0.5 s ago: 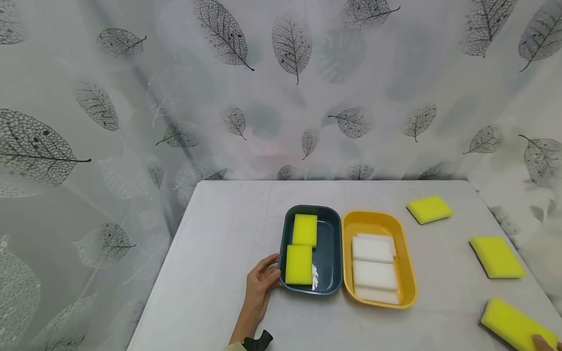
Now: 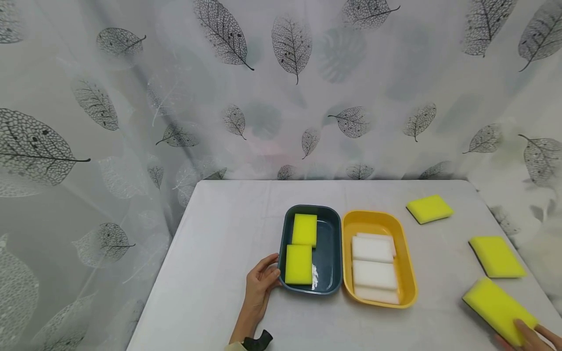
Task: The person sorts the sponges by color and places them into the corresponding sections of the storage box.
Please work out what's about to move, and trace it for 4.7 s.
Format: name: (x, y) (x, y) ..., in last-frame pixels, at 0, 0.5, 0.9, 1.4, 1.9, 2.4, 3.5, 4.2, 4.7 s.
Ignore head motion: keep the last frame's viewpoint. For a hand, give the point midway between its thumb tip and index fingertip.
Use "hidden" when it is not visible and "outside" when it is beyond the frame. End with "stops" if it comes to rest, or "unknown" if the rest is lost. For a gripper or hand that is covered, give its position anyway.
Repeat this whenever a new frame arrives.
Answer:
yellow sponge with dark scouring pad: hidden hidden (453, 271) (410, 251) (369, 236) (335, 227) (318, 226) (310, 232) (311, 229)

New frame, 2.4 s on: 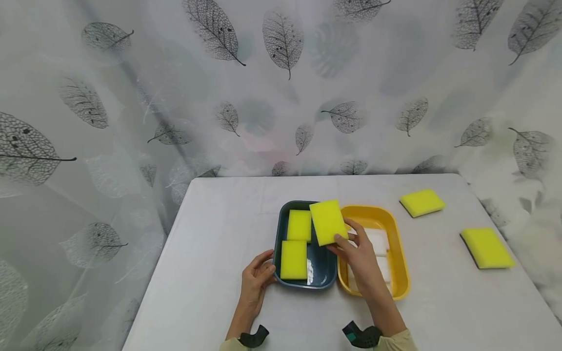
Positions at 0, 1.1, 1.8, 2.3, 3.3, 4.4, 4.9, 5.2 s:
yellow sponge with dark scouring pad: (328, 222) (312, 222) (305, 228) (305, 225) (306, 228) (319, 244) (319, 241) (315, 239)
right hand: (342, 227) (323, 230) (317, 233) (311, 228) (313, 218) (325, 232) (326, 227) (322, 222)

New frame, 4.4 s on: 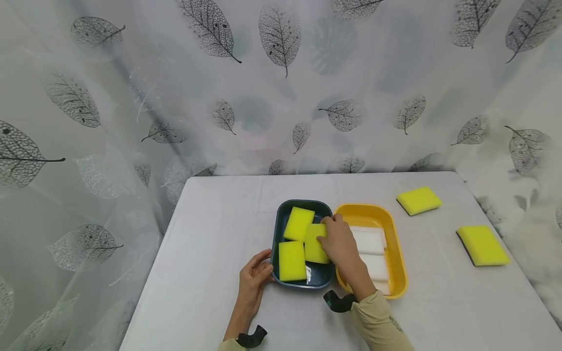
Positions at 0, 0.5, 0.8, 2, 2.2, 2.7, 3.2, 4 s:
yellow sponge with dark scouring pad: (317, 243) (317, 240) (313, 238) (313, 249) (314, 250) (311, 251) stops
right hand: (323, 230) (324, 226) (320, 221) (317, 240) (319, 240) (315, 242) (305, 254) (304, 254)

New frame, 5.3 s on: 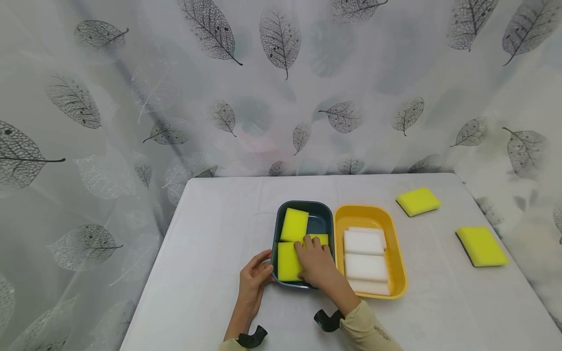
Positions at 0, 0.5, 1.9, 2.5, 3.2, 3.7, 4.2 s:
right hand: (299, 262) (304, 256) (445, 225) (527, 254) (516, 262) (499, 260) (494, 259)

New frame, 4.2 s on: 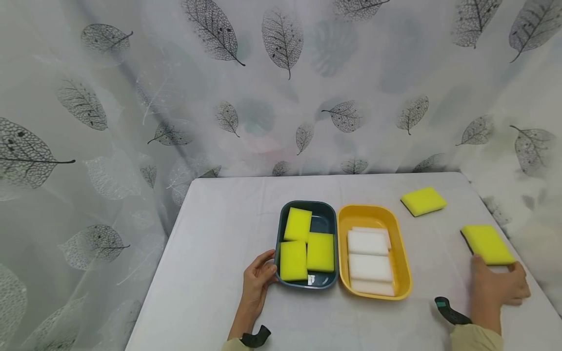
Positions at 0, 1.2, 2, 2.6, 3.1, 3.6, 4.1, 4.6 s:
yellow sponge with dark scouring pad: (487, 245) (481, 244) (456, 240) (431, 233) (411, 228) (393, 226) (374, 226) (353, 225)
right hand: (502, 260) (496, 259) (474, 252) (451, 244) (430, 240) (407, 236) (384, 236) (364, 235)

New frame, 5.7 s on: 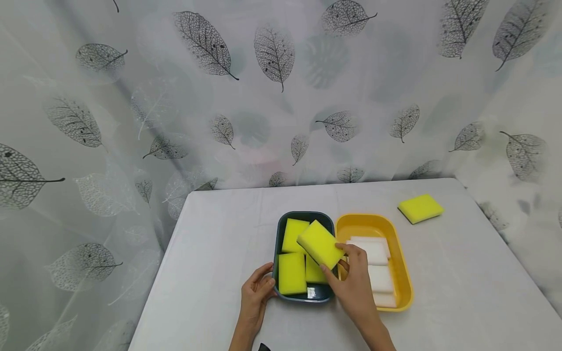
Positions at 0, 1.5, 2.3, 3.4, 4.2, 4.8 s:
yellow sponge with dark scouring pad: (321, 245) (301, 246) (296, 242) (291, 247) stops
right hand: (332, 257) (302, 261) (292, 256) (283, 252) (286, 249) (296, 244)

